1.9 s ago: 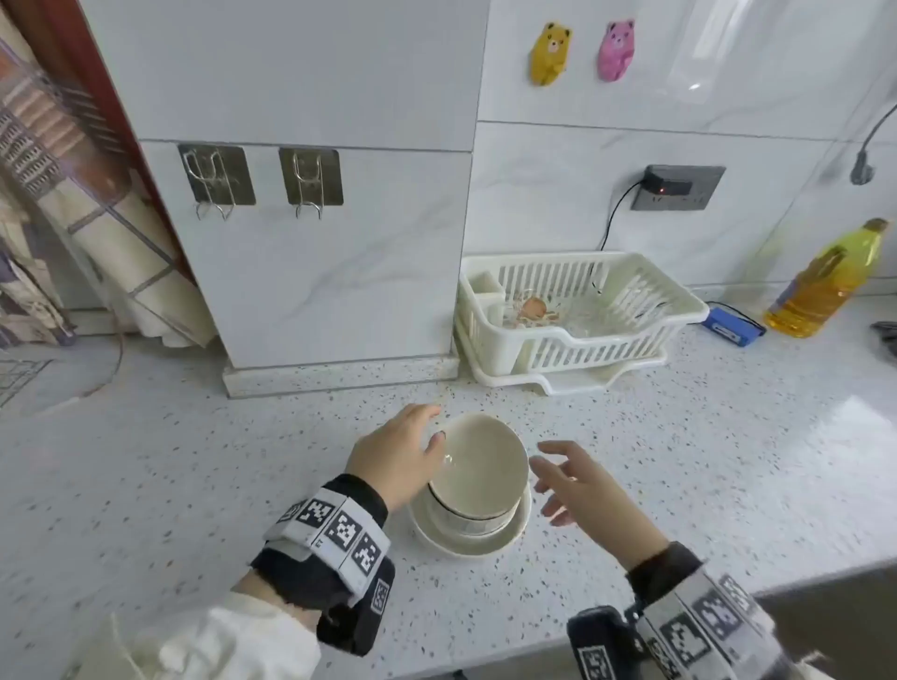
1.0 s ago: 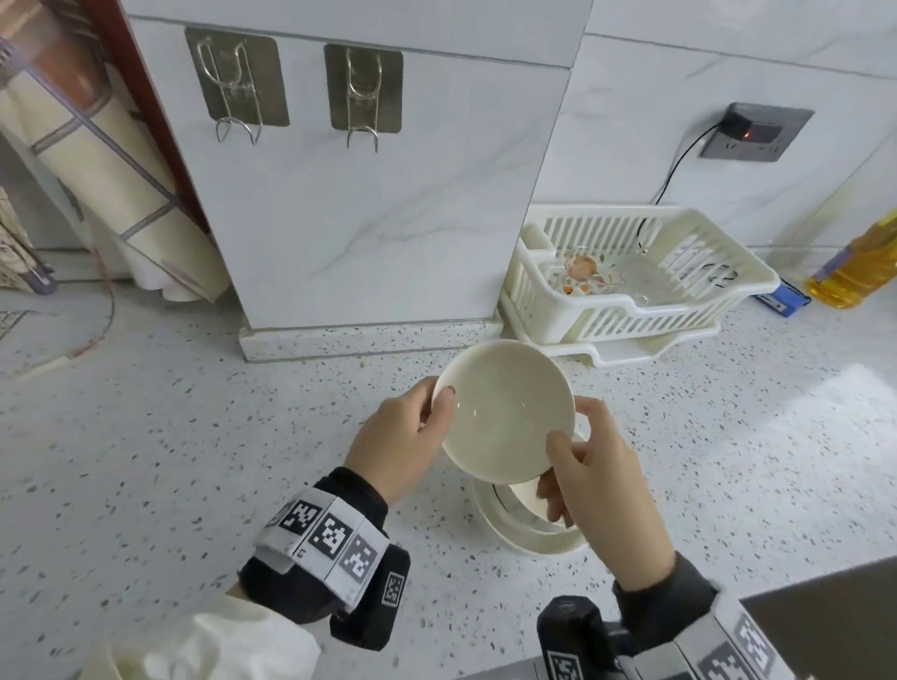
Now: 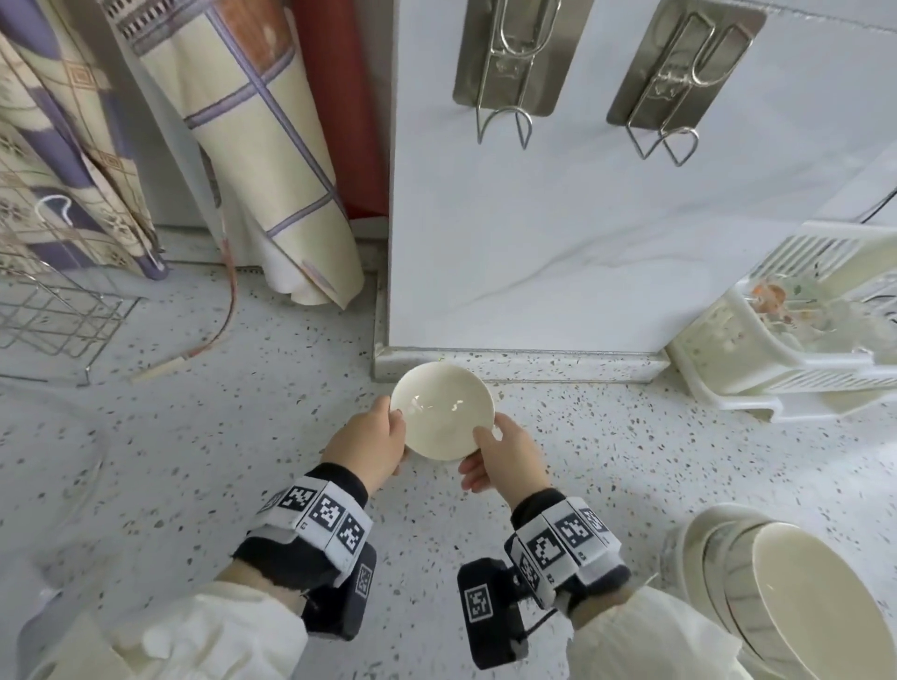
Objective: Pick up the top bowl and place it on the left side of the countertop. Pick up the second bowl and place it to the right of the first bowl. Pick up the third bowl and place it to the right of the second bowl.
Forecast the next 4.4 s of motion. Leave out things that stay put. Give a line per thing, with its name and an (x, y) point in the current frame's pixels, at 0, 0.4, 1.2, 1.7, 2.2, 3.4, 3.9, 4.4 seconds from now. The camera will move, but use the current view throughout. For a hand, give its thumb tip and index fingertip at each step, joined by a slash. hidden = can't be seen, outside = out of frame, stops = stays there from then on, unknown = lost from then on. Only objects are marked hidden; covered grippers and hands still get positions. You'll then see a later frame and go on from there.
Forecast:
cream bowl with grid pattern: (443, 409) (455, 446) stops
cream bowl with grid pattern: (819, 603) (819, 603) (797, 600) (844, 589) (624, 501) (447, 403) stops
left hand: (397, 406)/(400, 414) (409, 421)/(401, 398) (731, 629)/(694, 545) (722, 628)/(682, 547) (570, 491)/(576, 493) (400, 390)/(403, 410) (413, 402)/(404, 390) (651, 561)/(645, 516)
right hand: (482, 429)/(476, 411) (523, 470)/(501, 445) (877, 641)/(847, 584) outside/(892, 568) (677, 517)/(657, 463) (495, 413)/(492, 380) (497, 407)/(495, 395) (853, 565)/(838, 528)

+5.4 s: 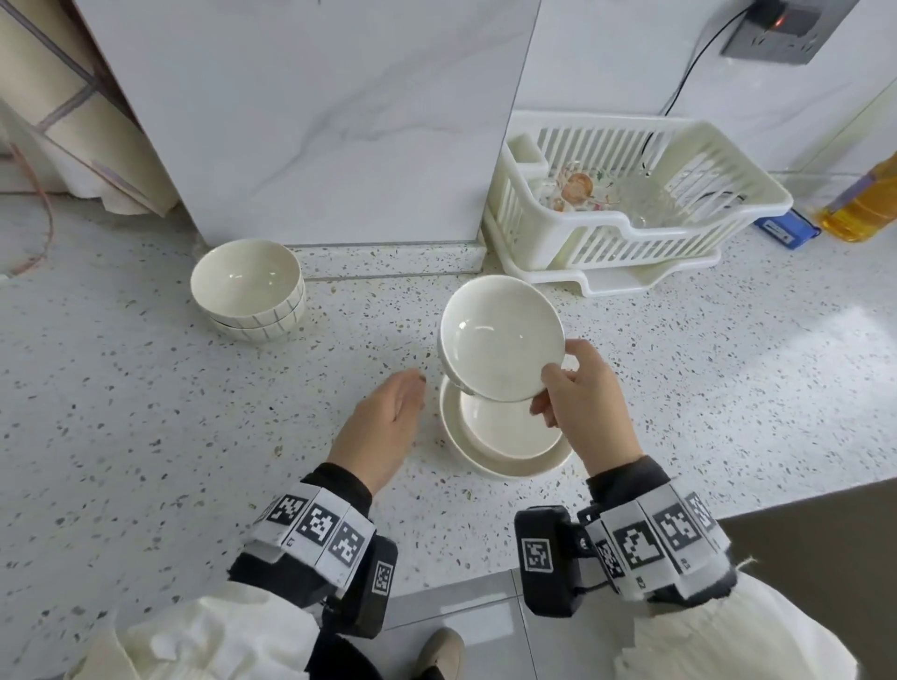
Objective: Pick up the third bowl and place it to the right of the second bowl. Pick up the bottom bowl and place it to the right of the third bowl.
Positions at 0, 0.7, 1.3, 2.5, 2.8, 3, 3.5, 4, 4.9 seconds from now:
small white bowl: (500, 338) (370, 301) (366, 278) (379, 297) stops
small white bowl: (507, 426) (507, 426) (507, 426) (502, 411) (509, 399) (484, 343) (375, 263) (372, 272) (370, 273)
large shallow white bowl: (500, 461) (500, 461) (500, 461) (500, 461) (500, 461) (500, 461) (500, 461) (500, 461) (513, 411)
left hand: (424, 379)/(426, 362) (346, 318)/(349, 313) (351, 300)/(344, 291) (469, 404)/(462, 367) (464, 385)/(459, 357) (436, 325)/(438, 301) (350, 269)/(344, 249) (345, 279)/(345, 267) (460, 381)/(452, 379)
right hand: (549, 370)/(542, 344) (402, 322)/(406, 313) (394, 305)/(411, 287) (554, 406)/(557, 390) (568, 394)/(555, 376) (540, 336)/(533, 324) (420, 271)/(418, 258) (414, 278)/(414, 265) (550, 379)/(553, 376)

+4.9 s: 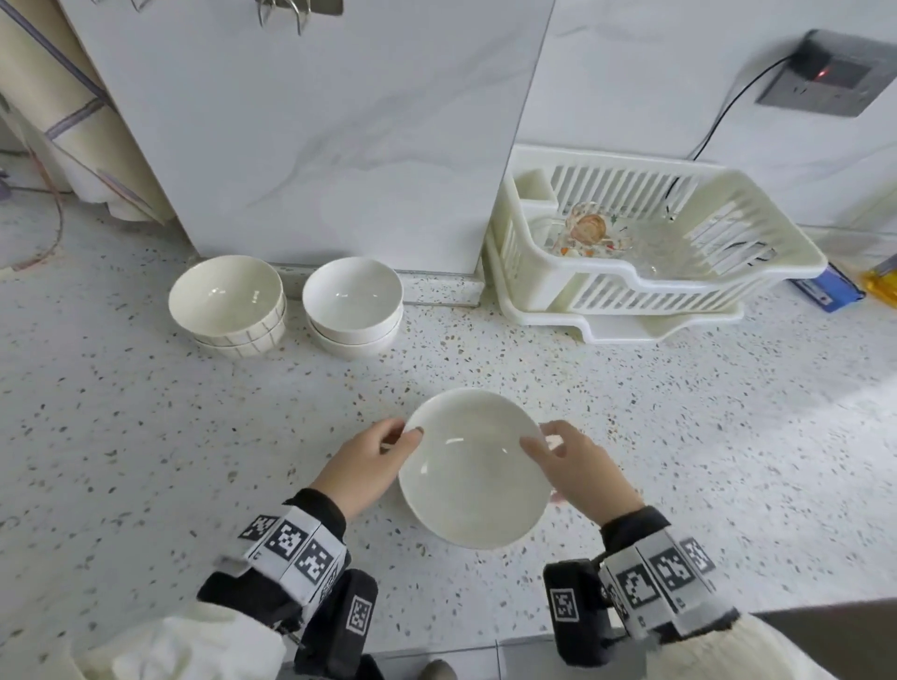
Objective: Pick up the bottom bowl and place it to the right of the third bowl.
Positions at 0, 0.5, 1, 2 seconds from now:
large shallow white bowl: (475, 467) (487, 377) (475, 331) (477, 322)
left hand: (422, 426)/(420, 420) (446, 388)/(431, 376) (431, 344)/(430, 334) (438, 340)/(434, 327)
right hand: (523, 435)/(531, 429) (543, 400)/(530, 398) (520, 360)/(509, 359) (519, 344)/(510, 356)

